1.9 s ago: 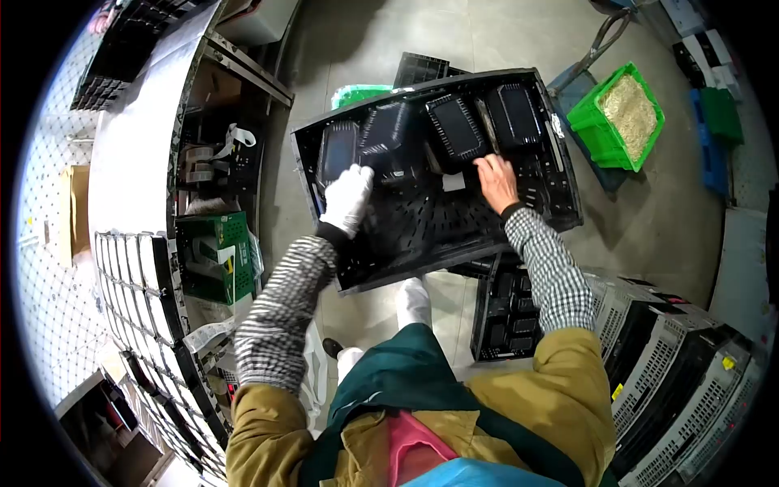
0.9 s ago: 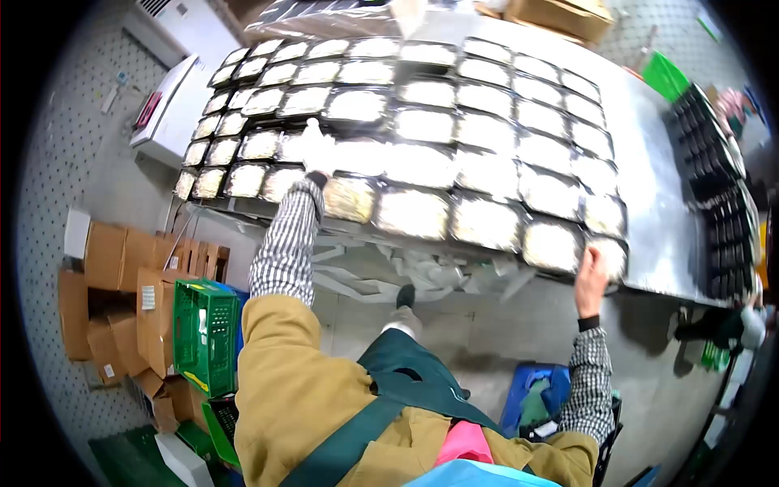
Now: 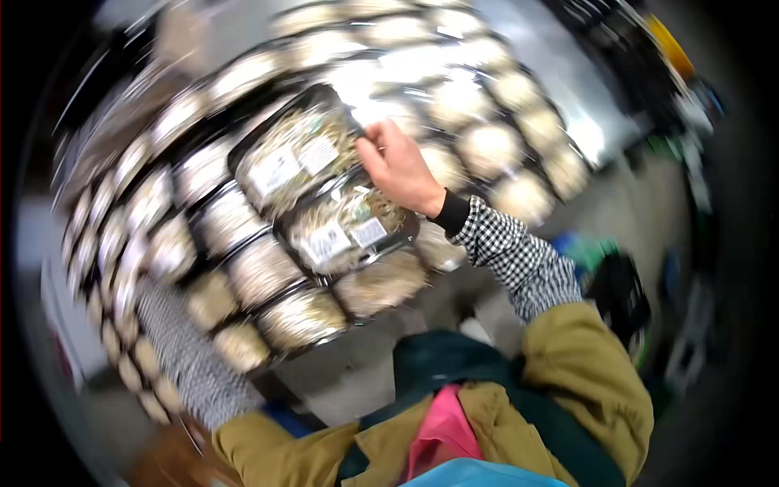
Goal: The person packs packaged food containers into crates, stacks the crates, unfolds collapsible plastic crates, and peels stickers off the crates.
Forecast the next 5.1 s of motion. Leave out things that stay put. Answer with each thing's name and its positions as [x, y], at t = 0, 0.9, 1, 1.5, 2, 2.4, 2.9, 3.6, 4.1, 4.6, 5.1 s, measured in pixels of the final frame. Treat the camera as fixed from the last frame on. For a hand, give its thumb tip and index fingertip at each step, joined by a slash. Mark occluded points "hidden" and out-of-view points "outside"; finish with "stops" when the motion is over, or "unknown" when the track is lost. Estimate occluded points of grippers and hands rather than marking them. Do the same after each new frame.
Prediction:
black tray of bean sprouts: [344, 226] [619, 340] [620, 340] [607, 330] hidden hidden hidden hidden hidden hidden hidden
black tray of bean sprouts: [296, 151] [618, 332] [610, 330] hidden hidden hidden hidden hidden hidden hidden hidden
black tray of bean sprouts: [183, 253] [337, 358] [356, 369] outside outside outside outside outside outside outside outside
black tray of bean sprouts: [216, 310] [347, 401] [365, 416] outside outside outside outside outside outside outside outside
black tray of bean sprouts: [241, 79] [241, 79] [241, 79] [241, 79] [241, 79] [241, 79] [241, 79] [192, 116] outside outside outside
black tray of bean sprouts: hidden hidden hidden hidden hidden hidden hidden [276, 97] outside outside outside
left hand: [142, 231]/[135, 233] [297, 392]/[270, 391] [315, 428]/[290, 427] outside outside outside outside outside outside outside outside
right hand: [364, 144]/[373, 141] [638, 326]/[640, 331] [637, 323]/[638, 325] [618, 313]/[624, 311] [601, 300]/[607, 295] [470, 274]/[471, 257] [199, 76]/[207, 56] [197, 77]/[207, 57] outside outside outside

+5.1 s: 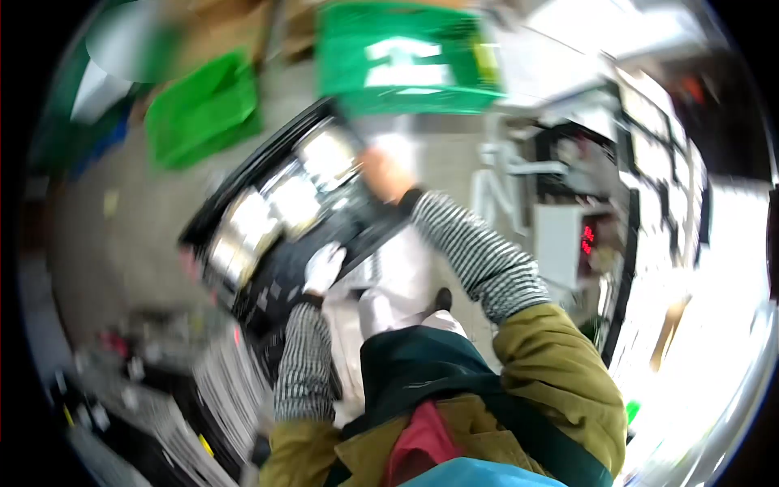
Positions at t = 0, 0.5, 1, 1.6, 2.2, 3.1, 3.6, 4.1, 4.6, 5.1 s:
black tray of bean sprouts: hidden [681, 207] [681, 207] [693, 179] [551, 131] [259, 213] [280, 196] stops
black tray of bean sprouts: hidden [672, 203] [672, 203] [684, 179] [547, 181] [231, 253] [244, 227] stops
black tray of bean sprouts: hidden [702, 244] [690, 237] [699, 235] [670, 202] [411, 203] [375, 135] stops
black tray of bean sprouts: hidden [685, 205] [685, 205] [685, 205] [682, 205] [341, 200] [331, 161] stops
left hand: [342, 251]/[337, 245] [571, 145]/[565, 135] [680, 190]/[681, 175] [707, 177]/[704, 172] [642, 139]/[639, 133] [246, 226]/[237, 225] [270, 260]/[282, 262] [262, 272]/[273, 270] [503, 125]/[492, 124] [597, 74]/[592, 70]
right hand: [369, 168]/[366, 160] [672, 247]/[670, 247] [679, 243]/[683, 244] [683, 240]/[686, 242] [676, 219]/[675, 223] [368, 179]/[355, 168] [330, 220]/[335, 218] [387, 208]/[378, 211] [676, 171]/[672, 169] [686, 186]/[681, 192]

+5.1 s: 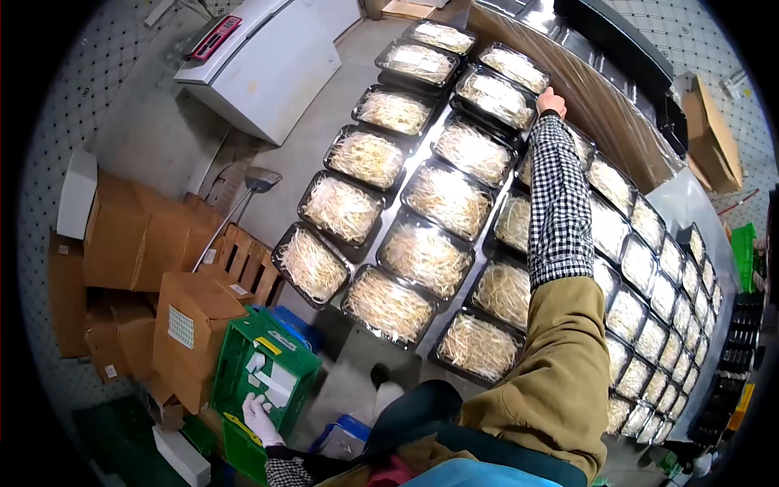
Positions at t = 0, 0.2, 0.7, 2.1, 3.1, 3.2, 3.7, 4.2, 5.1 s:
black plastic crate with red mark: outside outside outside outside outside outside outside [357, 473] outside
black tray of bean sprouts: [514, 67] [513, 69] [542, 165] [582, 390] outside outside outside outside outside
black tray of bean sprouts: [495, 97] [492, 98] [543, 240] [563, 450] outside outside outside outside outside
black tray of bean sprouts: [417, 61] [417, 61] [417, 61] [548, 262] hidden hidden hidden hidden hidden
black tray of bean sprouts: [441, 37] [441, 37] [441, 37] [566, 222] hidden hidden hidden hidden hidden
left hand: [256, 400]/[254, 393] [244, 363]/[242, 353] [334, 94]/[319, 80] [530, 213]/[532, 209] outside outside outside outside outside
right hand: [546, 87]/[553, 101] [536, 88]/[546, 99] [598, 191]/[599, 197] [616, 409]/[620, 408] outside outside outside [346, 469]/[345, 457] outside

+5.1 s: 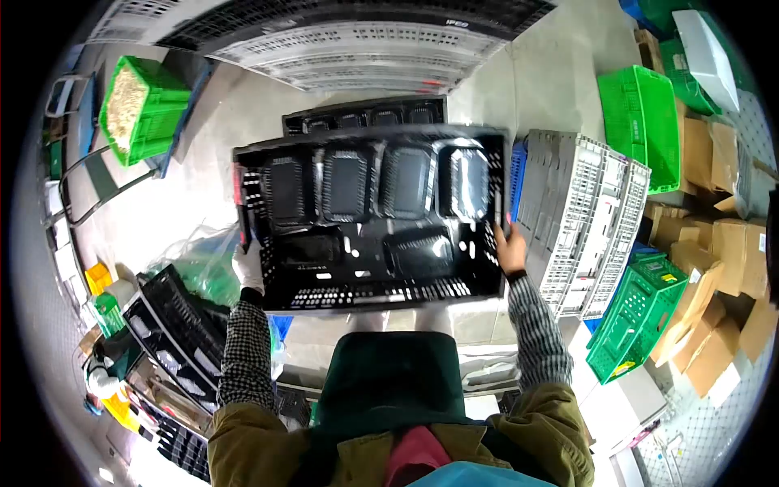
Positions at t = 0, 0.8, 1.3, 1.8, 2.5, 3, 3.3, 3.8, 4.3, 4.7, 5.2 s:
black plastic crate with white label: [177, 341] [177, 341] [177, 341] [177, 341] [189, 362] [202, 368] [269, 308] [338, 160] [377, 155] [381, 164] [433, 164]
black plastic crate with red mark: [371, 219] [382, 156] [387, 150] [464, 167] stops
gray collapsible crate: [596, 229] [596, 229] [596, 229] [596, 229] [596, 229] [596, 229] [596, 229] [596, 229] [596, 229] [596, 229] [601, 249]
left hand: [256, 238]/[255, 237] [296, 218]/[294, 218] [301, 224]/[295, 220] [284, 292]/[264, 273] [240, 411]/[242, 412] [205, 416]/[202, 409] [204, 340]/[203, 332] [248, 181]/[245, 180] [261, 229]/[256, 228] [255, 230]/[254, 242] [397, 186]/[396, 159]
right hand: [497, 226]/[508, 221] [453, 195]/[464, 187] [452, 201]/[460, 194] [423, 194]/[433, 187] [140, 297]/[138, 285] [254, 325]/[270, 313] [490, 318]/[507, 309] [466, 192]/[476, 200] [459, 222]/[480, 228] [456, 229]/[479, 235] [578, 274]/[588, 276]

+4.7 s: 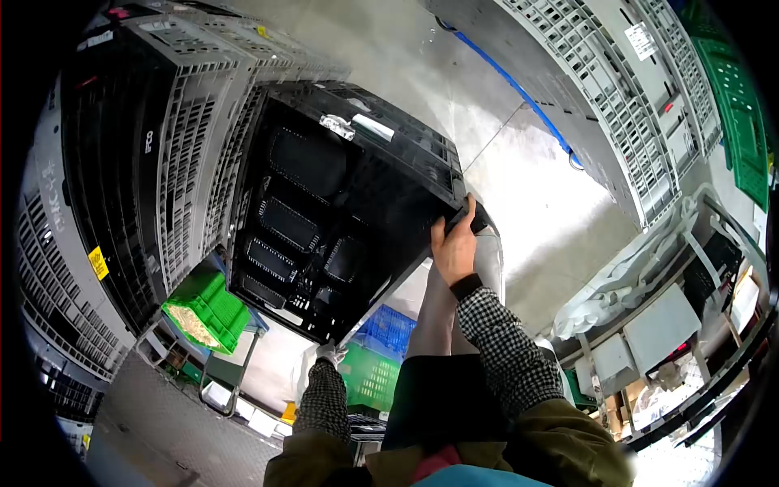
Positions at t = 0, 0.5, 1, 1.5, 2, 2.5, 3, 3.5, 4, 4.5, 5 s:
black plastic crate with white label: [341, 213] [319, 224] stops
gray collapsible crate: [633, 85] [708, 64] [693, 34] [661, 54] [700, 56] [680, 49] [657, 51] [657, 51] [657, 51] [637, 50] [652, 69]
left hand: [328, 336]/[338, 341] [309, 278]/[281, 261] [647, 68]/[635, 48] outside unknown
right hand: [438, 220]/[475, 195] [648, 128]/[664, 115] unknown

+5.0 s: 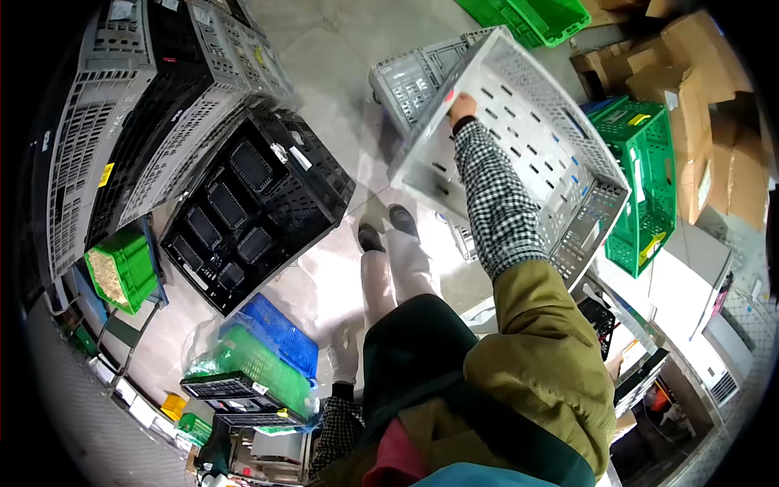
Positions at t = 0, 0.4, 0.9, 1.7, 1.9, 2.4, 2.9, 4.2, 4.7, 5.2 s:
gray collapsible crate: [517, 158] [522, 159] [532, 162] [529, 156] [538, 186] [538, 186] [538, 186] [538, 186] [538, 186] hidden
black collapsible crate with yellow sticker: [241, 399] [241, 399] [241, 399] [241, 399] [241, 399] [241, 399] [241, 399] [222, 413] [225, 396] [225, 404]
white paper sticker: hidden hidden [463, 93] [485, 137] [559, 229] [378, 341] [252, 416] [199, 407] [227, 399] [223, 430]
left hand: [356, 331]/[346, 319] [426, 191]/[398, 148] [420, 161]/[403, 153] [420, 169]/[406, 144] [410, 206]/[385, 175] [350, 406]/[331, 397] [292, 439]/[282, 438] [248, 431]/[248, 427] [230, 415]/[231, 416] [227, 434]/[216, 429]
right hand: [450, 91]/[448, 91] [447, 107]/[461, 96] [472, 83]/[468, 81] [505, 134]/[500, 133] [560, 216]/[557, 214] [366, 330]/[363, 323] [241, 416]/[239, 410] [190, 405]/[190, 402] [222, 397]/[223, 394] [216, 426]/[217, 424]

